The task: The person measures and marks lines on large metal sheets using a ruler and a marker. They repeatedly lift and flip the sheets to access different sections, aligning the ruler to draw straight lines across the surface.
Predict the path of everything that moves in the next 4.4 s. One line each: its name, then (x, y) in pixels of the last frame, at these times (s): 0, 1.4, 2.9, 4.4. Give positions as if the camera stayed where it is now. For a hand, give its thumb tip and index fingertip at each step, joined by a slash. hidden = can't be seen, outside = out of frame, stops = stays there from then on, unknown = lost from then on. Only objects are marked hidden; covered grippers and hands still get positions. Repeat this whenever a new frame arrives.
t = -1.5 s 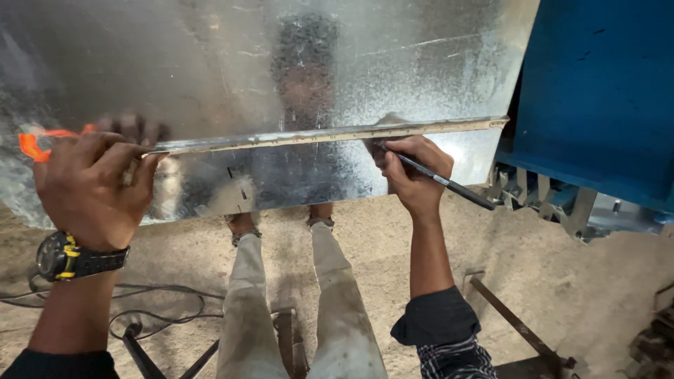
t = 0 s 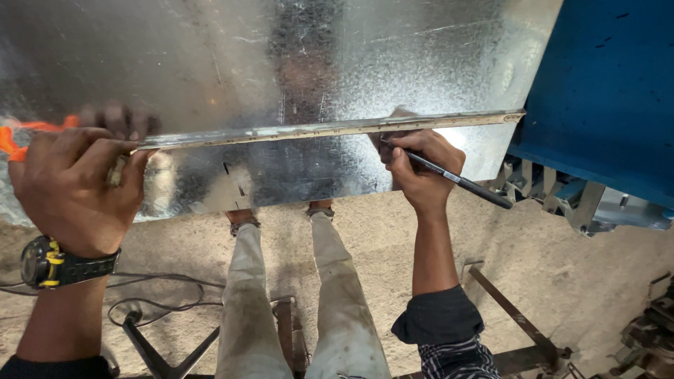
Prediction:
blue tape measure with orange strap: (111, 164) (119, 167) (119, 169) (121, 173)
black marker pen: (453, 177) (321, 205) (329, 205) (324, 234)
left hand: (132, 164)/(118, 163) (153, 170)/(125, 158) stops
right hand: (397, 147)/(395, 140) (270, 176)/(269, 167) (279, 168)/(275, 161) (281, 197)/(277, 190)

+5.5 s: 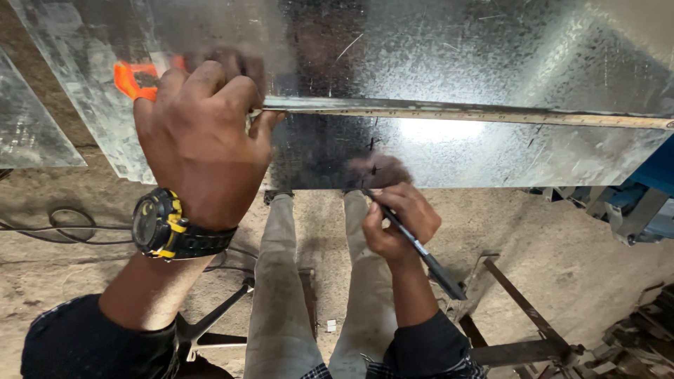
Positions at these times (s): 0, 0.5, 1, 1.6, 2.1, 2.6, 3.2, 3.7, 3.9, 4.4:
blue tape measure with orange strap: (242, 114) (236, 116) (218, 118) (210, 118) (215, 121) (225, 117) (257, 119) (345, 184) (390, 219) (430, 274)
black marker pen: (415, 243) (474, 246) (572, 210) (556, 226) (557, 226) (540, 226) (500, 210) (557, 215) (541, 238) (496, 205)
left hand: (271, 113)/(248, 107) (273, 113)/(247, 106) (259, 113)/(231, 113) (247, 114)/(225, 112) (248, 117)/(226, 111) (262, 105)/(237, 105) (284, 117)/(270, 104) (374, 184)/(355, 179) (419, 219)/(392, 193) (423, 242)/(434, 246)
right hand: (379, 197)/(375, 192) (438, 193)/(439, 188) (532, 164)/(538, 160) (511, 189)/(514, 184) (513, 188)/(518, 182) (559, 182)/(565, 156) (517, 164)/(538, 150) (577, 192)/(574, 185) (539, 198)/(547, 197) (495, 189)/(483, 185)

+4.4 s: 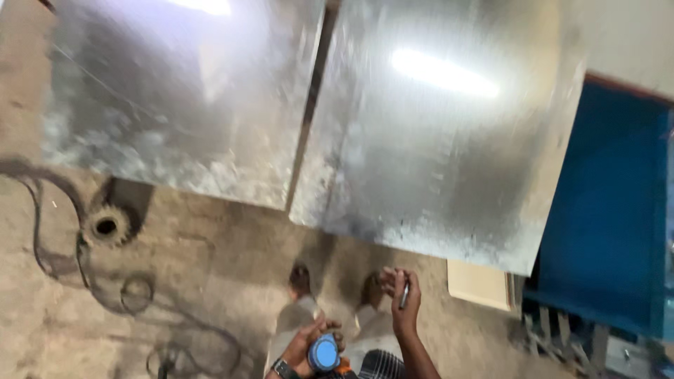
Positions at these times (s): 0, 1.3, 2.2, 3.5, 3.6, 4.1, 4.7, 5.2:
blue tape measure with orange strap: (324, 353) (108, 187) (62, 106) (58, 97) stops
black marker pen: (404, 293) (279, 230) (266, 199) (227, 182) (227, 183) (227, 181) (230, 180) (234, 182)
left hand: (322, 315)/(339, 325) (127, 199)/(131, 180) (75, 113)/(74, 106) (70, 108)/(69, 104) stops
right hand: (401, 275)/(395, 271) (277, 206)/(278, 205) (276, 179)/(289, 171) (211, 157)/(214, 149) (211, 157)/(214, 148) (210, 157)/(213, 147) (212, 155)/(215, 147) (216, 158)/(217, 151)

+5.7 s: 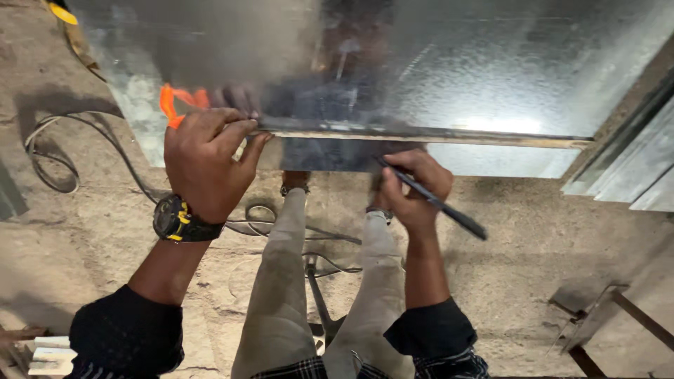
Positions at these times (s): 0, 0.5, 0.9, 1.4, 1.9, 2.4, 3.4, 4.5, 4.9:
blue tape measure with orange strap: (240, 135) (215, 130) (219, 126) (218, 127) (217, 126) (194, 136) (187, 184) (317, 167) (389, 157)
black marker pen: (433, 199) (392, 193) (400, 185) (400, 185) (407, 184) (399, 198) (389, 250) (326, 237) (393, 221)
left hand: (264, 137)/(253, 125) (247, 132)/(227, 122) (248, 132)/(230, 126) (248, 132)/(228, 130) (247, 131)/(227, 129) (228, 136)/(205, 129) (220, 190)/(197, 155) (239, 147)/(255, 167) (243, 143)/(263, 162)
right hand: (388, 168)/(391, 158) (350, 160)/(353, 150) (360, 151)/(363, 142) (359, 152)/(360, 143) (362, 154)/(363, 145) (395, 165)/(403, 145) (383, 213)/(397, 198) (306, 211)/(302, 201) (389, 177)/(384, 176)

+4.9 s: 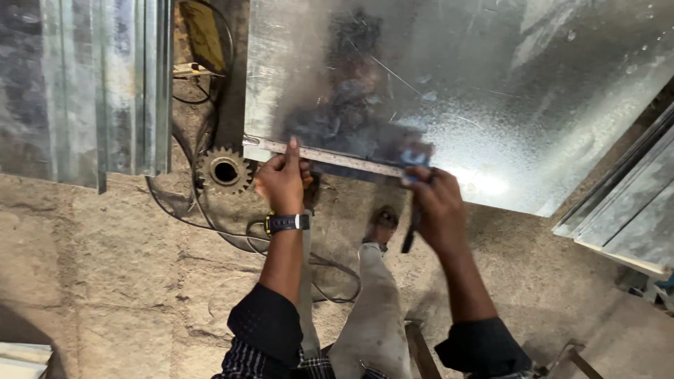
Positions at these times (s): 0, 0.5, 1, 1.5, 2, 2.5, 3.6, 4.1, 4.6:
blue tape measure with orange strap: (415, 168) (440, 174) (387, 231) (263, 164) (243, 214) (269, 218) (469, 206) (511, 216) (511, 207)
black marker pen: (413, 221) (443, 209) (404, 273) (490, 244) (496, 259) (598, 328) outside outside outside
large galvanized metal sheet: (442, 95) (442, 95) (442, 95) (442, 95) outside outside outside outside outside
left hand: (293, 141)/(303, 161) (292, 141)/(301, 162) (359, 202)/(377, 194) (285, 146)/(263, 146) (232, 138)/(210, 159) (252, 170)/(274, 170) (476, 149)/(477, 182) (522, 160)/(514, 190) (529, 158)/(518, 152)
right hand: (412, 184)/(410, 182) (440, 190)/(439, 186) (390, 247)/(401, 242) (505, 229)/(489, 224) (498, 222)/(493, 219) (602, 278)/(600, 287) outside outside outside

